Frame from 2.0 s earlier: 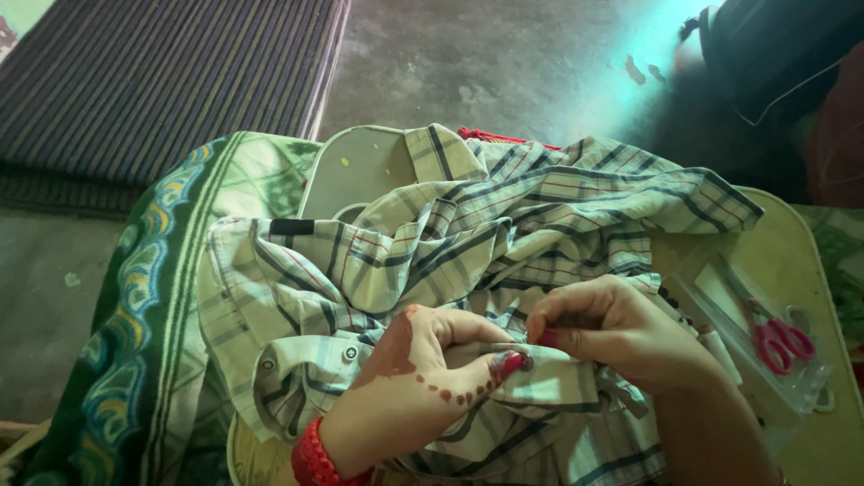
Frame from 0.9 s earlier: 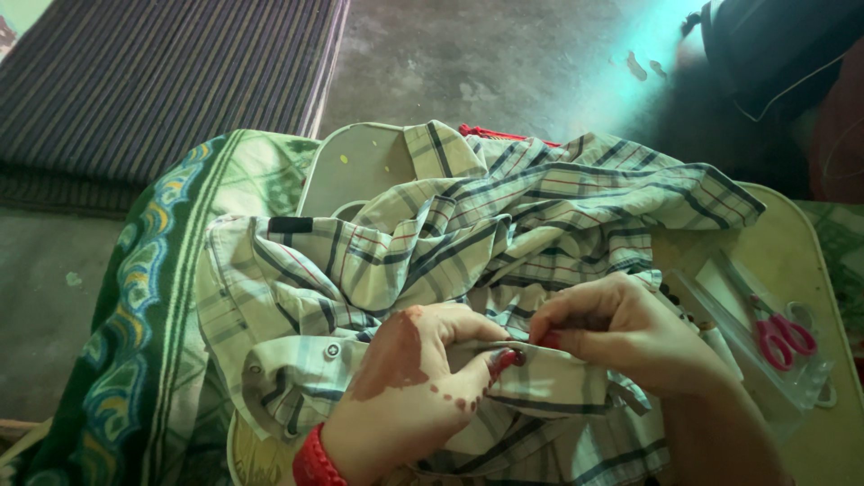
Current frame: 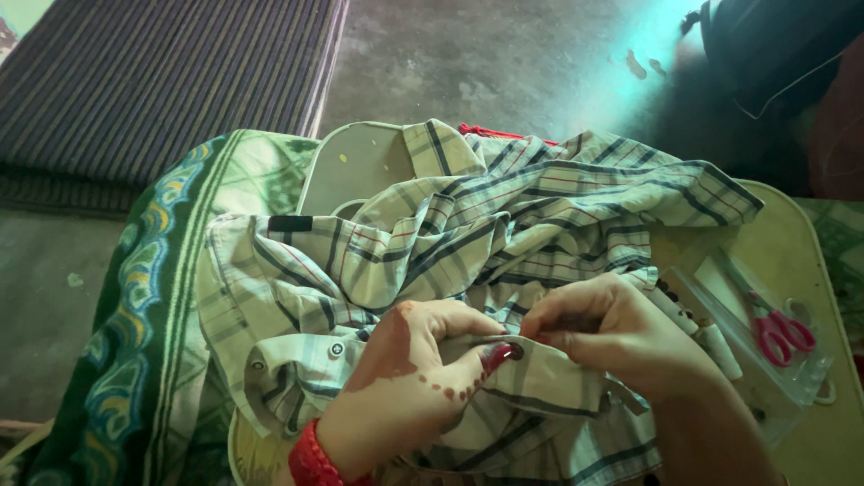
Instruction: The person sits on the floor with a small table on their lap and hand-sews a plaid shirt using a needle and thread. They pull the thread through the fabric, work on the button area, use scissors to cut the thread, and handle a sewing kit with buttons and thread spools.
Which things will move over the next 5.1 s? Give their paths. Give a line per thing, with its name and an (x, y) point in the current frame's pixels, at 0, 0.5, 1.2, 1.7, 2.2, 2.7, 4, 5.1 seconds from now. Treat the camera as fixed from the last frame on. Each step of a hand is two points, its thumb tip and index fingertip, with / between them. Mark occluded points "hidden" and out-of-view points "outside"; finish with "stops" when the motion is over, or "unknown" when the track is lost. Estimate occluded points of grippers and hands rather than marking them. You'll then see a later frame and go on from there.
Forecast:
sewing needle with white thread: (521, 337) (515, 337) (508, 313) (792, 196) (501, 323) (497, 317) (520, 319) (555, 279)
left hand: (503, 348)/(501, 348) (507, 350)/(498, 353) (491, 306)/(481, 308) (470, 297)/(464, 297) (470, 306)/(474, 306) (471, 307)/(476, 303) (496, 361)/(518, 335) (505, 352)/(511, 334)
right hand: (540, 343)/(526, 340) (537, 349)/(520, 341) (550, 321)/(545, 311) (829, 194)/(833, 184) (528, 339)/(524, 321) (515, 337)/(512, 319) (533, 304)/(526, 303) (602, 250)/(591, 223)

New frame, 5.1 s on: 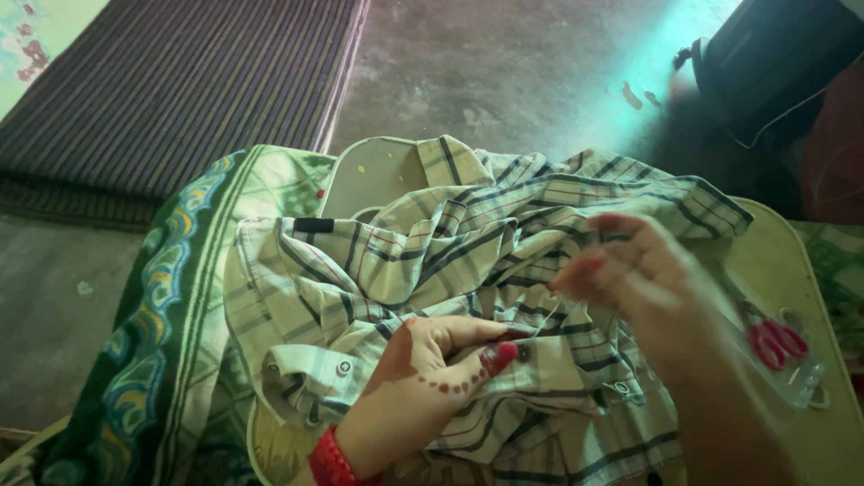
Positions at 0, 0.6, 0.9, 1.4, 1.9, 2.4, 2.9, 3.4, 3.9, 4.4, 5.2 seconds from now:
sewing needle with white thread: (558, 289) (527, 337) (523, 341) (520, 344) (549, 284) (636, 336) (608, 344) (496, 312) (497, 312) (511, 308) (511, 311)
left hand: (511, 353)/(517, 339) (503, 353)/(508, 341) (505, 353)/(508, 348) (512, 354)/(514, 342) (495, 333)/(500, 331) (483, 306)/(482, 296) (475, 293)/(480, 281) (481, 301)/(482, 292) (484, 310)/(485, 290) (506, 325)/(512, 308) (506, 329)/(510, 309)
right hand: (602, 261)/(592, 235) (547, 342)/(532, 337) (542, 348)/(533, 344) (534, 357)/(532, 355) (560, 292)/(555, 273) (632, 330)/(624, 313) (632, 349)/(610, 334) (516, 333)/(511, 323) (517, 329)/(511, 320) (521, 318)/(516, 305) (516, 326)/(513, 319)

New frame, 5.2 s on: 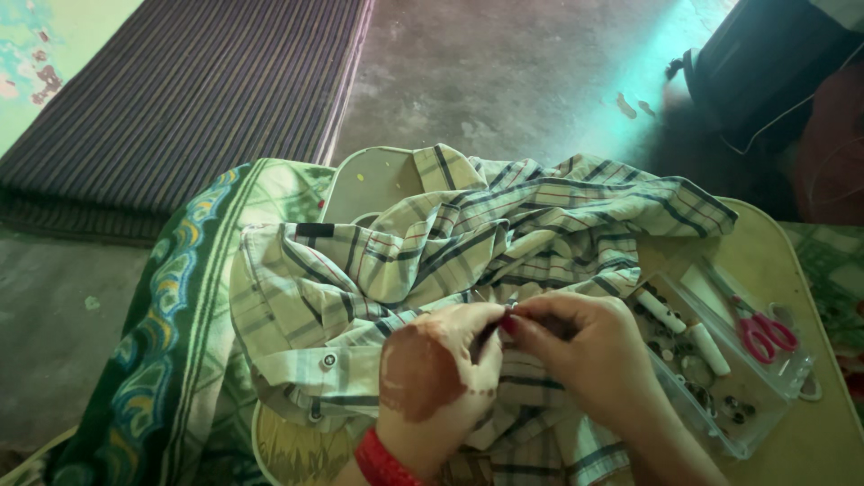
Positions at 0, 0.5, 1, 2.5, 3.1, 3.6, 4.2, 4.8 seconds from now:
sewing needle with white thread: (508, 312) (524, 319) (682, 195) (505, 326) (512, 323) (512, 320) stops
left hand: (502, 327)/(506, 309) (501, 353)/(525, 340) (493, 350)/(512, 338) (483, 339)/(498, 327) (478, 331)/(494, 319) (480, 329)/(495, 318) (481, 329)/(498, 319) (474, 328)/(491, 319)
right hand: (512, 327)/(510, 320) (532, 309)/(524, 327) (717, 173)/(712, 180) (526, 331)/(514, 329) (532, 332)/(518, 327) stops

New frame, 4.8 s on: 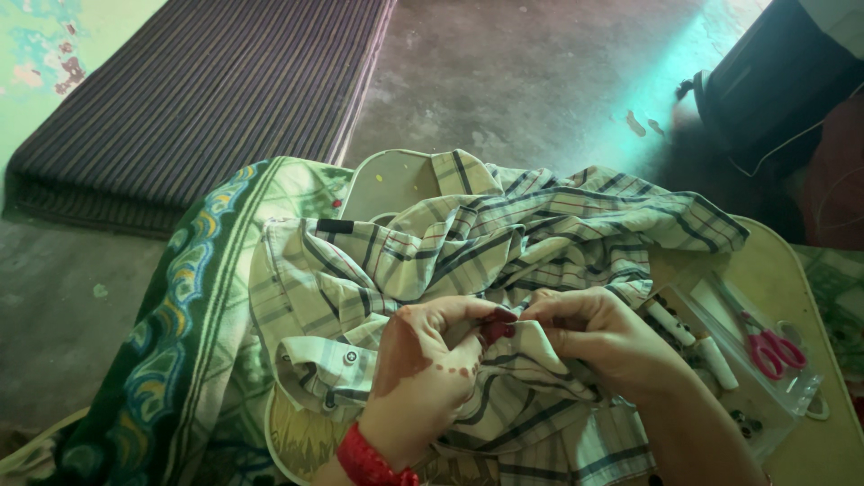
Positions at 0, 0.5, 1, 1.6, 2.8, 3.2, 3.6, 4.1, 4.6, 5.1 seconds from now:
sewing needle with white thread: (517, 321) (510, 314) (512, 312) (520, 301) (516, 305) (513, 307) (516, 309) (519, 310) (518, 312) (519, 317)
left hand: (485, 331)/(501, 323) (480, 322)/(493, 320) (475, 324)/(491, 316) (490, 309)/(506, 302) (486, 315)/(500, 309) (489, 320)/(499, 309) (485, 321)/(500, 310) stops
right hand: (539, 332)/(523, 328) (532, 329)/(517, 324) (533, 327)/(519, 327) (542, 318)/(528, 306) (538, 325)/(521, 314) (534, 328)/(520, 321) (534, 327)/(519, 322) (543, 334)/(526, 326) stops

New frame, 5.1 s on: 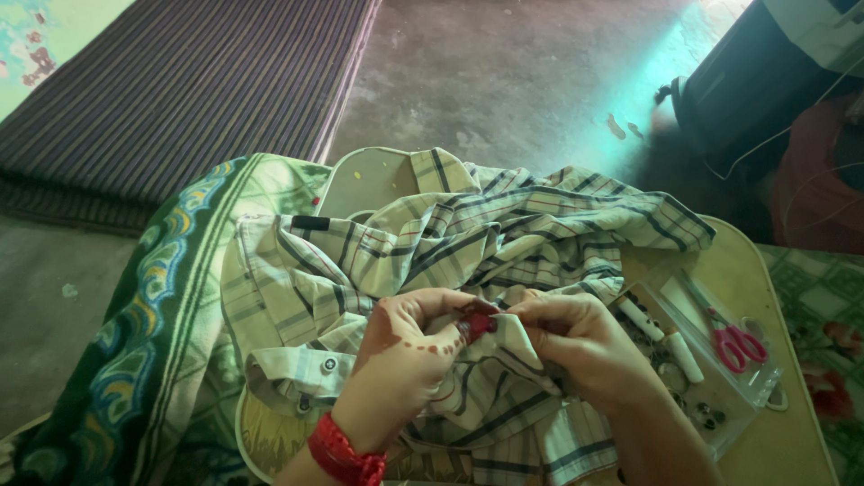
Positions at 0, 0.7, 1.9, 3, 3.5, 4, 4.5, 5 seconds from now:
sewing needle with white thread: (497, 315) (497, 315) (501, 297) (649, 331) (482, 333) (486, 333) (477, 330) (477, 327)
left hand: (468, 321)/(482, 312) (469, 323)/(481, 316) (466, 311)/(477, 306) (441, 291)/(445, 283) (451, 303)/(451, 294) (467, 337)/(460, 327) (471, 329)/(467, 306) (468, 333)/(474, 309)
right hand: (518, 333)/(502, 325) (517, 330)/(502, 325) (519, 307)/(509, 291) (699, 345)/(672, 355) (498, 346)/(484, 335) (510, 337)/(500, 326) (493, 348)/(488, 329) (494, 341)/(487, 332)

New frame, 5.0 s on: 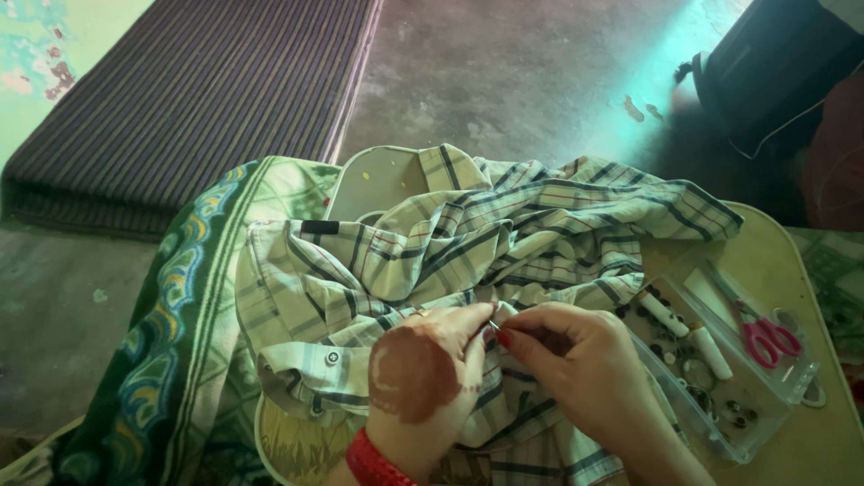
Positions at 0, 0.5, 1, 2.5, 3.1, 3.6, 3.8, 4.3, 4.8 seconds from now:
sewing needle with white thread: (493, 325) (496, 336) (499, 325) (487, 274) (496, 263) (494, 265) (488, 292) (504, 310) (501, 313)
left hand: (483, 332)/(489, 307) (482, 327)/(488, 304) (482, 338)/(497, 316) (466, 306)/(483, 287) (471, 286)/(477, 306) (465, 250)/(470, 239) (466, 284)/(465, 280) (473, 301)/(483, 291) (474, 311)/(476, 301)
right hand: (510, 339)/(503, 329) (517, 338)/(517, 335) (507, 340)/(517, 330) (519, 272)/(501, 264) (501, 267)/(509, 255) (496, 270)/(509, 272) (495, 301)/(500, 292) (530, 305)/(530, 284) (523, 331)/(521, 315)

